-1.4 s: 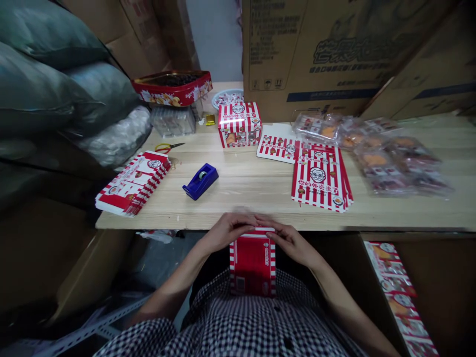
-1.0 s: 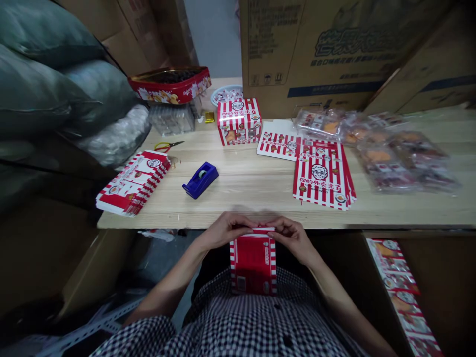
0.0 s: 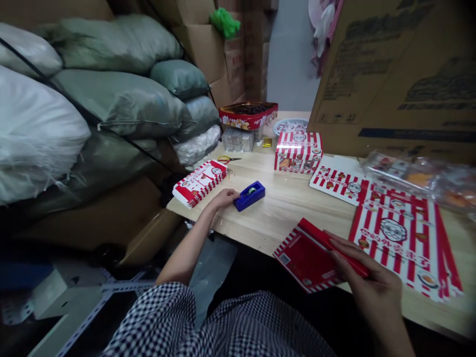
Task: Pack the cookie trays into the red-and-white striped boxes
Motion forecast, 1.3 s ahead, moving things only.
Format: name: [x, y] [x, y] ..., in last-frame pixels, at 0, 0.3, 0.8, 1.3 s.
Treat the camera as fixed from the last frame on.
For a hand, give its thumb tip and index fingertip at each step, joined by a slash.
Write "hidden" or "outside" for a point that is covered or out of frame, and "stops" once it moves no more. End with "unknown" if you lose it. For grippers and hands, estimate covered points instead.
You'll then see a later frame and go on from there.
red-and-white striped box: [312, 258] [311, 244] [299, 238] [305, 235]
left hand: [241, 194]/[237, 198] [242, 195]/[239, 198] [233, 202]/[231, 206] [304, 227]/[303, 228]
right hand: [336, 256]/[335, 244] [332, 246]/[332, 233] [313, 240]/[309, 228] [305, 242]/[306, 229]

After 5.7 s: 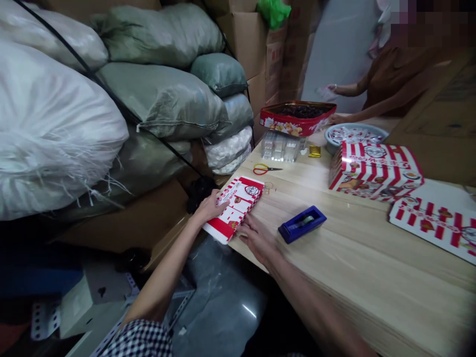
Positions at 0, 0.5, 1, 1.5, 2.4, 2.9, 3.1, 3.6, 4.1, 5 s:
red-and-white striped box: hidden hidden hidden hidden hidden hidden hidden [239, 196] [240, 197] outside
stack of flat red-and-white boxes: [234, 208] [231, 216] [232, 210] [229, 229] [236, 220] [239, 216] [238, 216] [237, 202] stops
left hand: [231, 203]/[224, 194] [239, 211]/[227, 215] [242, 204]/[230, 208] [244, 249]/[244, 251] [180, 255]/[184, 253] [246, 172]/[248, 166] [236, 205]/[223, 190] [236, 201]/[226, 188] [229, 198]/[230, 196] outside
right hand: [238, 227]/[239, 212] [245, 216]/[244, 220] [242, 194]/[235, 202] unknown

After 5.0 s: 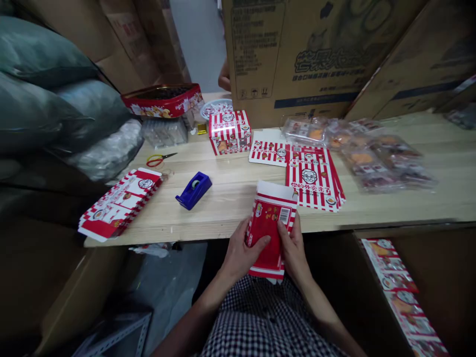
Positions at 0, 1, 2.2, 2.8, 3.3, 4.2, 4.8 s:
red-and-white striped box: [271, 230] [259, 254] [256, 256] [260, 267] stops
left hand: [269, 238]/[261, 218] [244, 229]/[236, 213] [237, 214]/[238, 215] [238, 222]/[244, 216] [236, 228]/[238, 224] [244, 224]/[246, 218] [243, 223]/[248, 215]
right hand: [281, 221]/[291, 204] [269, 241]/[265, 223] [268, 216]/[272, 216] [271, 223]/[270, 217] [274, 223]/[278, 211] [271, 224]/[269, 219] [267, 220]/[265, 215]

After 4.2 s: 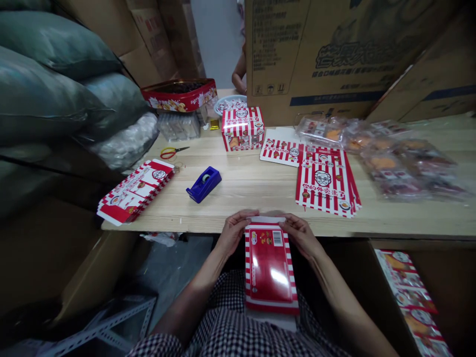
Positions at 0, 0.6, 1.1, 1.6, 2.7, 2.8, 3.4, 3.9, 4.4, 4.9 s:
red-and-white striped box: [270, 268] [270, 267] [271, 267] [272, 272] [276, 279] [276, 281] [278, 251] [267, 257] [259, 254] [261, 257]
left hand: [252, 222]/[255, 215] [252, 221]/[257, 213] [254, 221]/[260, 213] [256, 225]/[264, 224] [262, 241]/[275, 230] [262, 244]/[273, 233] [242, 250]/[262, 248] [246, 251]/[263, 245] [246, 237]/[256, 232] [247, 244]/[257, 240]
right hand: [281, 224]/[279, 219] [277, 219]/[274, 215] [271, 220]/[267, 211] [283, 224]/[275, 224] [294, 240]/[283, 231] [294, 241]/[284, 236] [304, 255]/[304, 255] [284, 243]/[278, 234] [272, 237]/[267, 237] [277, 242]/[271, 231]

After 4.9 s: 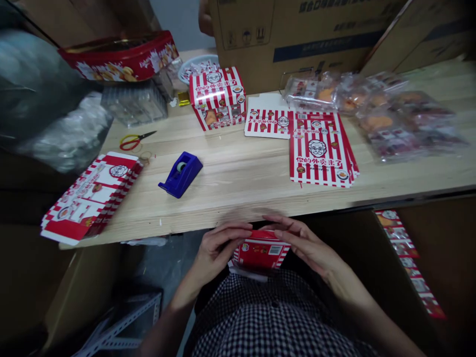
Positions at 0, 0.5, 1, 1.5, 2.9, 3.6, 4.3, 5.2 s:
red-and-white striped box: [260, 253] [260, 253] [259, 255] [261, 257] [249, 250] [248, 256] [253, 251] [256, 271]
left hand: [240, 240]/[252, 235] [239, 249]/[250, 243] [244, 248]/[250, 242] [262, 246]/[269, 235] [232, 226]/[237, 209] [232, 238]/[237, 218] [237, 229]/[232, 214] [234, 243]/[237, 227]
right hand: [276, 233]/[267, 219] [277, 240]/[271, 225] [278, 241]/[270, 226] [271, 244]/[264, 234] [265, 221]/[257, 214] [266, 225]/[256, 214] [273, 210]/[267, 200] [265, 231]/[263, 226]

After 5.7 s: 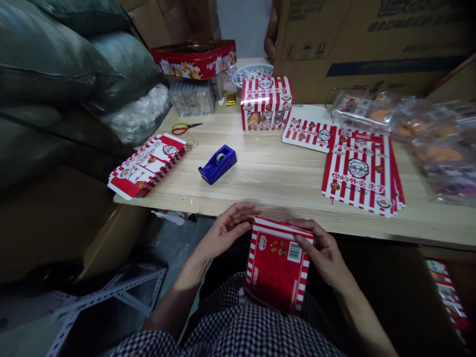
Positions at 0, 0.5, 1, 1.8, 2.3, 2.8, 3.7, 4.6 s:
red-and-white striped box: [277, 265] [277, 269] [274, 269] [278, 268] [277, 264] [279, 269] [284, 259] [274, 239]
left hand: [252, 226]/[257, 211] [256, 227]/[255, 232] [251, 239]/[253, 235] [234, 197]/[232, 184] [228, 180]/[231, 174] [263, 235]/[265, 232] [208, 164]/[206, 167] [255, 229]/[259, 219]
right hand: [296, 237]/[291, 226] [300, 238]/[290, 232] [298, 234]/[284, 232] [291, 233]/[284, 225] [287, 235]/[280, 227] [290, 243]/[282, 236] [299, 237]/[298, 233] [285, 245]/[279, 239]

